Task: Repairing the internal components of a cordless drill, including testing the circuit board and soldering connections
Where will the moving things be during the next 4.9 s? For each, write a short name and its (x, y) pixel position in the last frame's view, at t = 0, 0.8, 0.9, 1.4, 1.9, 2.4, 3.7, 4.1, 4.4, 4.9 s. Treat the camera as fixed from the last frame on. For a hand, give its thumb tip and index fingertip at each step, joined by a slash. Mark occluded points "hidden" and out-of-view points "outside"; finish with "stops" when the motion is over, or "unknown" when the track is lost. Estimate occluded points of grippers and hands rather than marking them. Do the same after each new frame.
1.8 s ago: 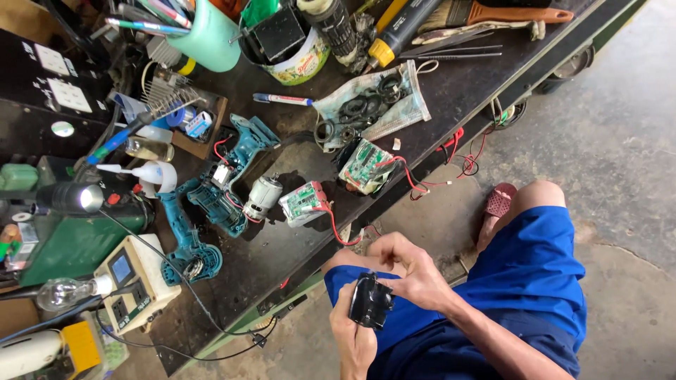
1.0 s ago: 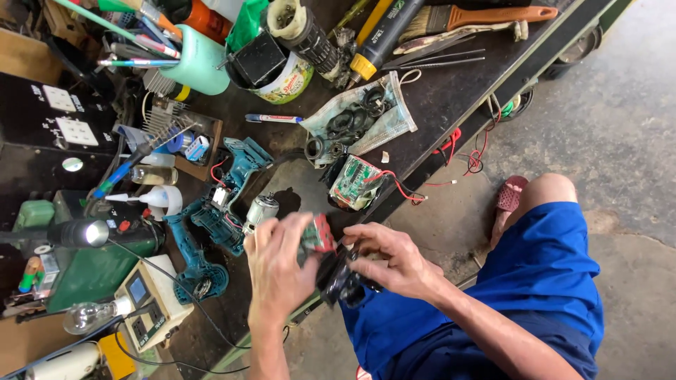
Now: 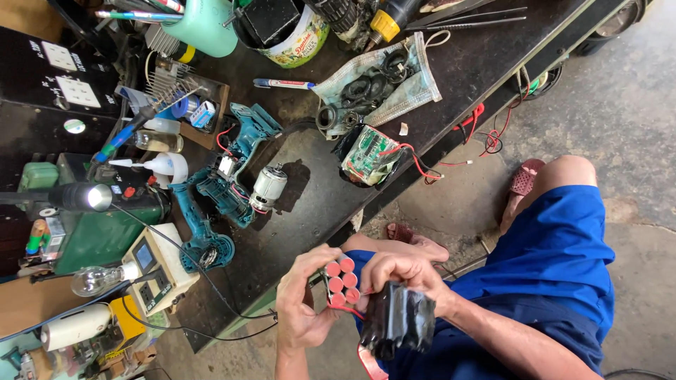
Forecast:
black plastic battery wrap: (397, 320) (432, 260) (432, 262) (390, 304) (395, 300) (382, 301) (396, 305) (391, 317) (394, 320) (401, 287)
bare six-cell battery pack with green circuit board: (339, 282) (318, 211) (320, 204) (353, 184) stops
left hand: (346, 308)/(330, 258) (321, 215)/(296, 189) (323, 211)/(294, 182) (391, 332)/(384, 277) (392, 289)/(391, 285) (389, 291)/(392, 287) (406, 298)/(399, 290) (403, 307)/(402, 300) (407, 309)/(407, 303) (411, 322)/(412, 281)
right hand: (395, 285)/(385, 288) (432, 249)/(429, 238) (439, 260)/(435, 241) (402, 285)/(412, 282) (395, 299)/(406, 294) (386, 303)/(395, 302) (409, 296)/(403, 281) (404, 322)/(393, 310) (403, 321)/(398, 312) (422, 281)/(420, 279)

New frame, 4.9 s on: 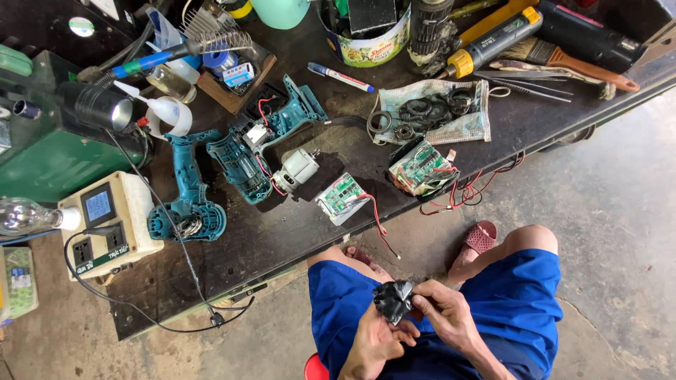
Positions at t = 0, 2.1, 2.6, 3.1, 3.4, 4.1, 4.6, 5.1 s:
black plastic battery wrap: (393, 301) outside outside hidden hidden hidden hidden hidden
bare six-cell battery pack with green circuit board: (342, 198) (342, 198) (342, 198) (342, 198) (342, 198) (342, 198) (366, 211) (369, 226)
right hand: (415, 299)/(411, 298) outside outside (664, 169)/(673, 165) (577, 242)/(578, 235) (401, 280)/(398, 274) (372, 248)/(371, 242) (352, 245)/(357, 220)

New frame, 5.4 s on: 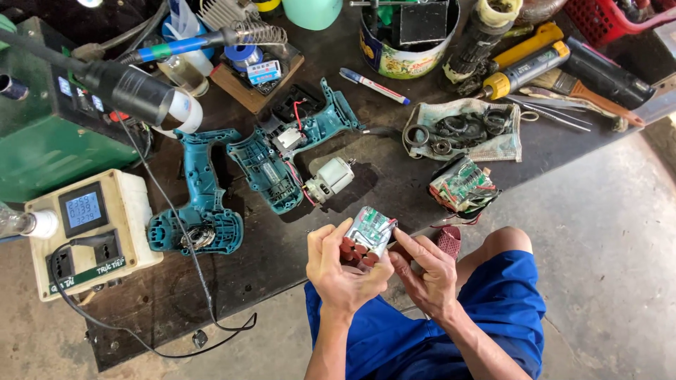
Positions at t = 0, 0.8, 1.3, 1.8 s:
left hand: (381, 250)/(350, 225) (385, 247)/(361, 241) (382, 249)/(362, 258) (392, 241)/(358, 227)

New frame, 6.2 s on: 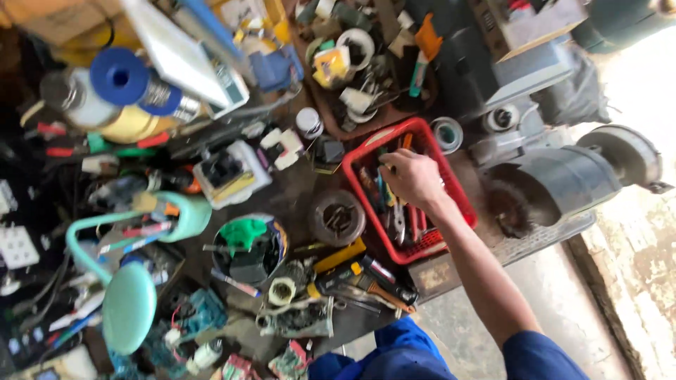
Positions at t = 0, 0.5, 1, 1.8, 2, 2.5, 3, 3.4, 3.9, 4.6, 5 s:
bare six-cell battery pack with green circuit board: hidden (236, 370) (223, 379) outside outside outside outside stops

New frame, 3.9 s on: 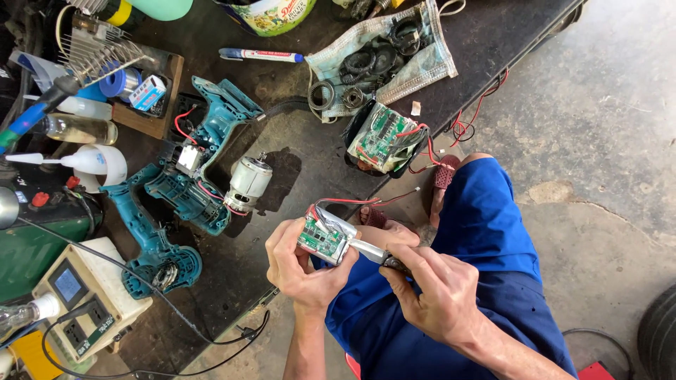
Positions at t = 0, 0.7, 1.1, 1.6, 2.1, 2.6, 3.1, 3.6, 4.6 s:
bare six-cell battery pack with green circuit board: (325, 235) (328, 236) (329, 236) (329, 237) (327, 239) (322, 237) (299, 237) (286, 236) (295, 222)
small knife with dark handle: (384, 258) (383, 255) (380, 261) (378, 262) (383, 265) (421, 259) (436, 252) (432, 256) (370, 244)
left hand: (343, 237)/(302, 221) (350, 236)/(306, 223) (358, 235)/(305, 223) (358, 235)/(306, 225) (356, 237)/(305, 227) (351, 248)/(305, 216) (323, 269)/(265, 236) (289, 261)/(270, 233) (292, 247)/(276, 223)
right hand: (385, 267)/(394, 248) (382, 264)/(392, 247) (378, 270)/(385, 253) (376, 273)/(384, 252) (383, 279)/(380, 256) (420, 278)/(422, 252) (432, 268)/(434, 246) (418, 268)/(428, 252) (333, 249)/(365, 243)

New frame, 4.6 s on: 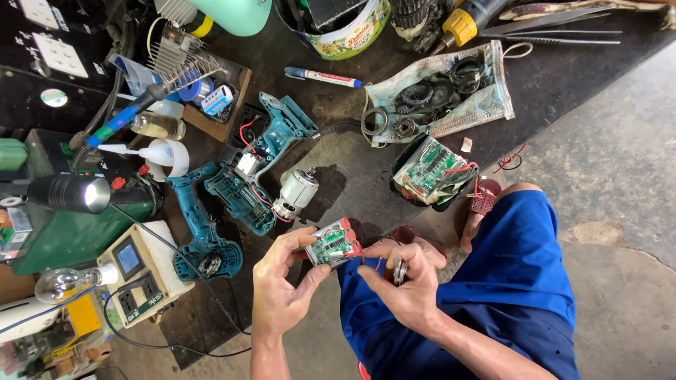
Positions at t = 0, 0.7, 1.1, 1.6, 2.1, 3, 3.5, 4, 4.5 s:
small knife with dark handle: (399, 273) (392, 316) (368, 332) (407, 276) (371, 270) (373, 271) (383, 272) stops
left hand: (326, 266)/(315, 241) (327, 263)/(316, 240) (323, 265)/(314, 241) (319, 274)/(300, 257) (327, 275)/(311, 261) (332, 277)/(312, 271) stops
right hand: (363, 271)/(395, 272) (357, 283)/(392, 299) (352, 293)/(376, 312) (391, 265)/(373, 253) (380, 278)/(360, 250) (372, 275)/(357, 255) (379, 277)/(363, 254) stops

